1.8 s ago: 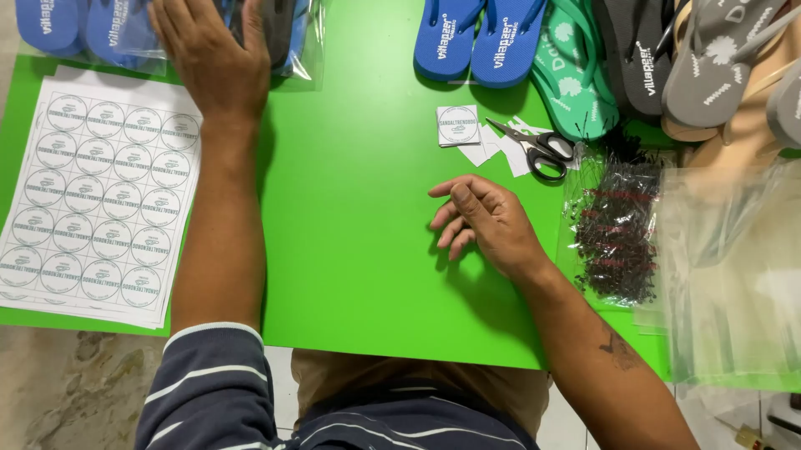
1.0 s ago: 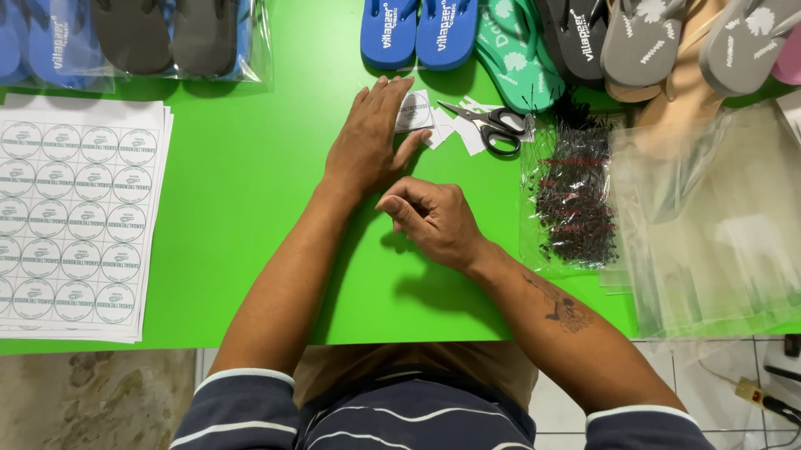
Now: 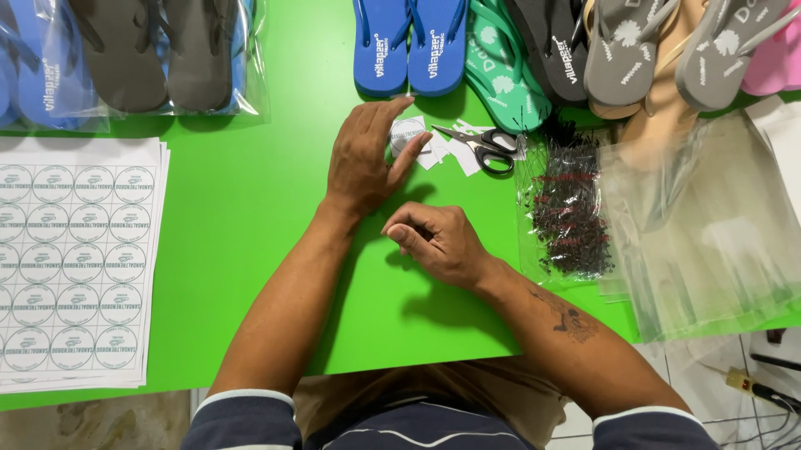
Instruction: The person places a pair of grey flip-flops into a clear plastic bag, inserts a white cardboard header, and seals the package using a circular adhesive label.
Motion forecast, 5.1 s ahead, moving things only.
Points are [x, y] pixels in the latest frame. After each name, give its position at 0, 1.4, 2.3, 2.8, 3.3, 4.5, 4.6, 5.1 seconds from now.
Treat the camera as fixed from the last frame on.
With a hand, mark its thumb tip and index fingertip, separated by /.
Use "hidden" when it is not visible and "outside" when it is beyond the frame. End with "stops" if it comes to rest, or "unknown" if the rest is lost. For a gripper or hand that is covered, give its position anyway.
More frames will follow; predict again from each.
grey Daisy flip-flop: [625, 40] [625, 40] [625, 40] [625, 40] [647, 33] [340, 209] [316, 227] [286, 238]
grey Daisy flip-flop: [726, 45] [726, 45] [709, 41] [715, 9] outside [434, 151] [444, 136] [432, 146]
left hand: [426, 136]/[411, 98] [408, 128]/[405, 121] [402, 129]/[401, 120] [402, 130]/[401, 123] [402, 133]/[401, 124] [288, 139]/[316, 160] [249, 134]/[300, 153] [238, 133]/[290, 183]
right hand: [391, 225]/[388, 234] [455, 206]/[456, 199] outside outside outside [448, 160]/[443, 158] [475, 156]/[463, 154] [484, 157]/[464, 159]

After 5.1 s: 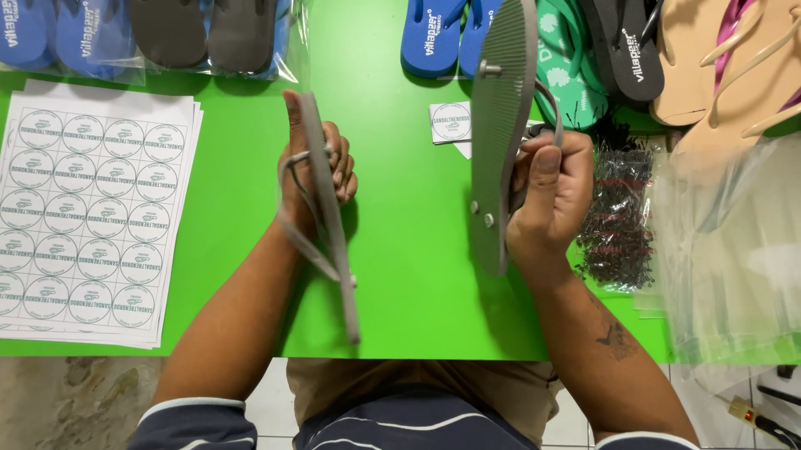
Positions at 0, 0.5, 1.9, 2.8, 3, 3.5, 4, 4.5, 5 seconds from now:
grey Daisy flip-flop: [325, 215] [362, 195] [364, 214] stops
grey Daisy flip-flop: [504, 131] [468, 172] [401, 117] [401, 138] [402, 138] [403, 139] [404, 136] [406, 124] [403, 143]
left hand: [285, 100]/[330, 158] [337, 110]/[324, 118] [304, 107]/[293, 72] [315, 98]/[306, 115] [316, 102]/[304, 117] [316, 108]/[305, 118] [309, 109]/[300, 120] [324, 100]/[320, 114] [331, 109]/[321, 103]
right hand: [554, 150]/[527, 150] [509, 126]/[470, 129] [482, 152]/[490, 140] [529, 119]/[503, 147] [530, 115]/[501, 143] [535, 117]/[501, 142] [520, 126]/[503, 141] [507, 134]/[503, 140] [569, 125]/[464, 143]

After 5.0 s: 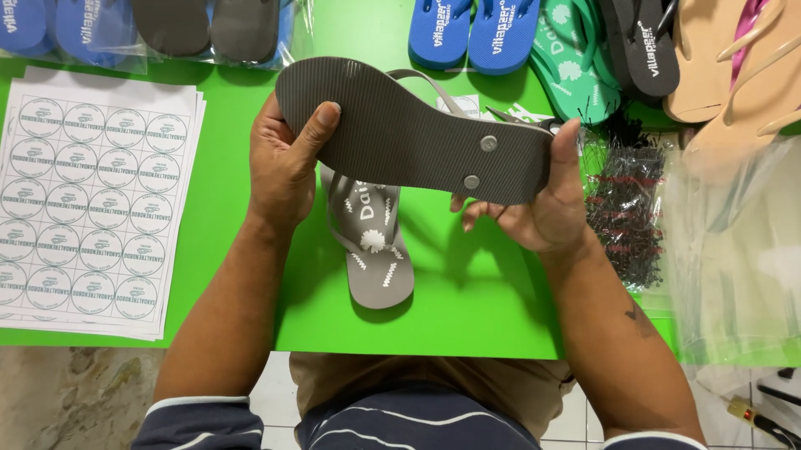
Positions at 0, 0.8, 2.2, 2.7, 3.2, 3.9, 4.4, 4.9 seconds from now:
grey Daisy flip-flop: [368, 212] [368, 212] [354, 204] [357, 201] [347, 182] stops
grey Daisy flip-flop: [411, 138] [480, 116] [431, 156] [430, 158] [423, 157] [417, 155] stops
left hand: [334, 100]/[324, 94] [377, 140]/[349, 101] [370, 139]/[337, 139] [364, 147]/[329, 159] [333, 102]/[303, 98] [437, 192]/[427, 176] [435, 194]/[428, 184] [471, 233]/[475, 232]
right hand: [580, 120]/[472, 137] [466, 163]/[498, 113] [414, 207]/[463, 134] [419, 209]/[460, 135] [415, 207]/[440, 145] [468, 195]/[455, 149] [563, 158]/[554, 139] [598, 150]/[589, 144]

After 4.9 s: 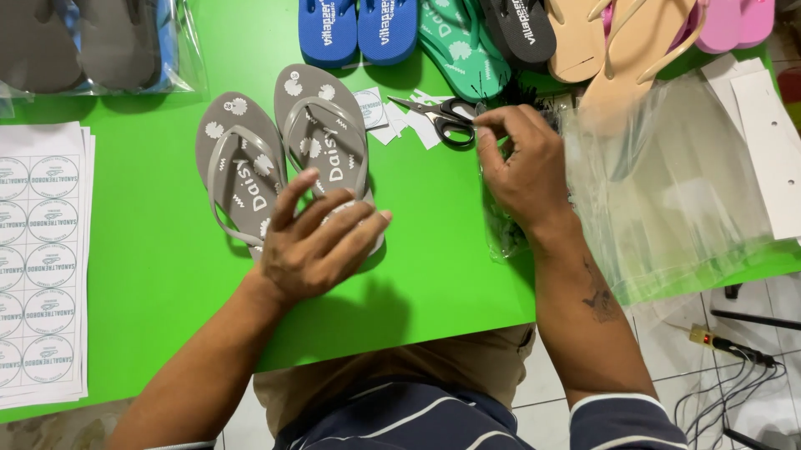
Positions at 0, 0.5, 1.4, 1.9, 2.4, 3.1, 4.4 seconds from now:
thin black loop tag fastener: hidden hidden hidden hidden [495, 95] [529, 19] [438, 104]
left hand: [380, 222]/[384, 220] [517, 239]/[534, 215] [535, 283]/[546, 213] [535, 283]/[544, 214] [536, 288]/[545, 210] [537, 289]/[547, 212] [488, 280]/[452, 285]
right hand: [488, 122]/[480, 118] [588, 90]/[582, 84] [507, 105]/[510, 101] [496, 109]/[506, 105] [499, 89]/[501, 90] [527, 21]/[535, 27] [438, 109]/[440, 111]

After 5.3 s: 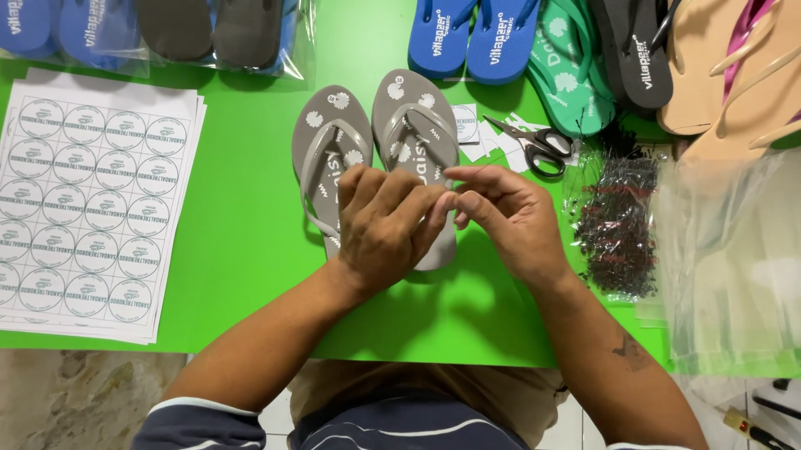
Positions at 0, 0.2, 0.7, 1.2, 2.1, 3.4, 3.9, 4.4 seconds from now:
grey Daisy flip-flop: [330, 169] [330, 169] [330, 169] [330, 169] [330, 169] [363, 195] [364, 194] [352, 188]
thin black loop tag fastener: [453, 190] [474, 177] [473, 192] [497, 194] [474, 164] [475, 157] [464, 162] [407, 169]
left hand: [447, 199]/[438, 204] [451, 198]/[441, 203] [461, 216]/[444, 226] [466, 235]/[450, 246] [396, 148]/[367, 146] [391, 182]/[376, 169] [384, 176]/[377, 169] [383, 165]/[375, 157]
right hand: [464, 197]/[455, 172] [461, 195]/[454, 187] [489, 171]/[485, 180] [530, 149]/[524, 158] [487, 166]/[493, 172] [484, 158]/[490, 163] [472, 162]/[478, 164] [427, 172]/[432, 171]

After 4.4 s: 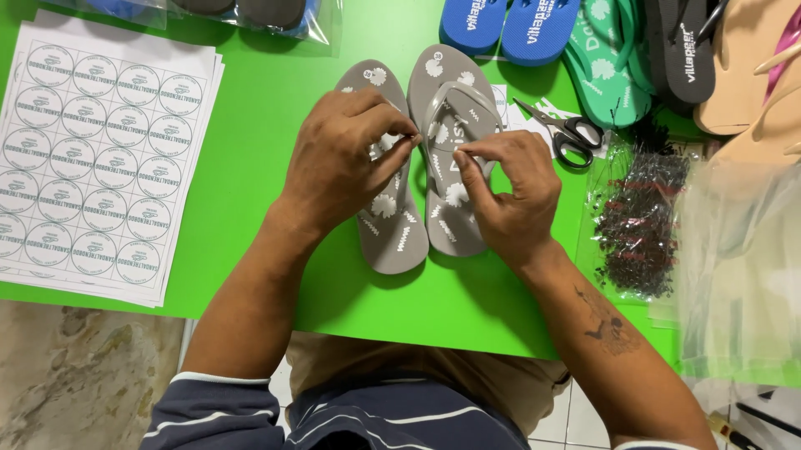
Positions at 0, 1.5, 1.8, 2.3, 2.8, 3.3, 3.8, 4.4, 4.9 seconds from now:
thin black loop tag fastener: [438, 148] [445, 129] [443, 133] stops
left hand: [412, 142]/[406, 133] [432, 125]/[438, 124] [434, 125]/[440, 131] [439, 126]/[446, 132] [440, 126]/[444, 124] [441, 131]/[441, 133] [443, 137]/[441, 140] [443, 136]/[441, 142] [440, 129]/[440, 135]
right hand: [460, 152]/[465, 151] [455, 136]/[454, 136] [453, 133]/[453, 137] [452, 133]/[449, 140] [452, 136]/[450, 141] [453, 140]/[451, 143] [458, 141]/[457, 150] [458, 141]/[457, 149] [450, 145]/[453, 142]

